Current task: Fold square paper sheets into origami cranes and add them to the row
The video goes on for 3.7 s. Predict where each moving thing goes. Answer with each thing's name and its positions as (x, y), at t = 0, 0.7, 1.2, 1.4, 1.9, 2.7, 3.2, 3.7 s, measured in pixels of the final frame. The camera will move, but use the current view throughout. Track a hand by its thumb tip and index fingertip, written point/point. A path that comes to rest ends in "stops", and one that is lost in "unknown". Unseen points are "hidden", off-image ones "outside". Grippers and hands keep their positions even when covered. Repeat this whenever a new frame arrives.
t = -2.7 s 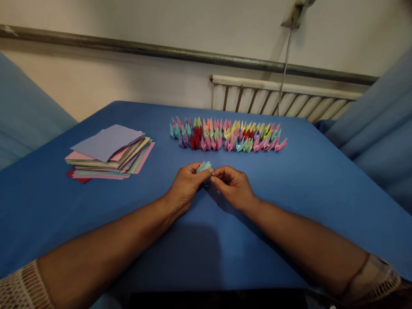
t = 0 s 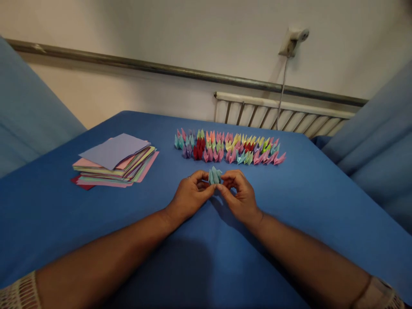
light blue origami crane: (214, 177) (216, 180) (216, 179) (216, 180) (220, 178) (216, 183) (213, 188) (213, 190)
left hand: (219, 186)/(216, 180) (218, 190)/(217, 181) (218, 189)/(216, 182) (217, 189)/(216, 183) (217, 183)/(218, 172) (214, 186)/(214, 188) (207, 192)/(210, 190) (203, 194)/(205, 194)
right hand: (221, 186)/(222, 178) (222, 184)/(223, 179) (223, 185)/(225, 177) (222, 185)/(220, 181) (223, 182)/(221, 181) (220, 186)/(219, 186) (222, 192)/(221, 192) (225, 193)/(222, 194)

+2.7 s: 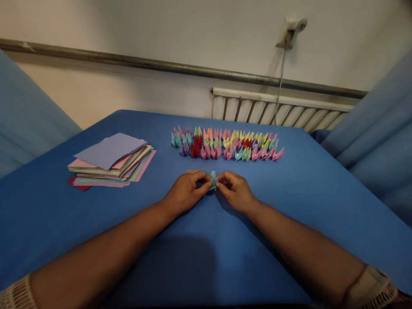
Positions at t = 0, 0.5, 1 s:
left hand: (212, 184)/(212, 186) (204, 190)/(208, 188) (201, 192)/(203, 192)
right hand: (218, 184)/(217, 184) (220, 189)/(219, 190) (223, 191)/(220, 192)

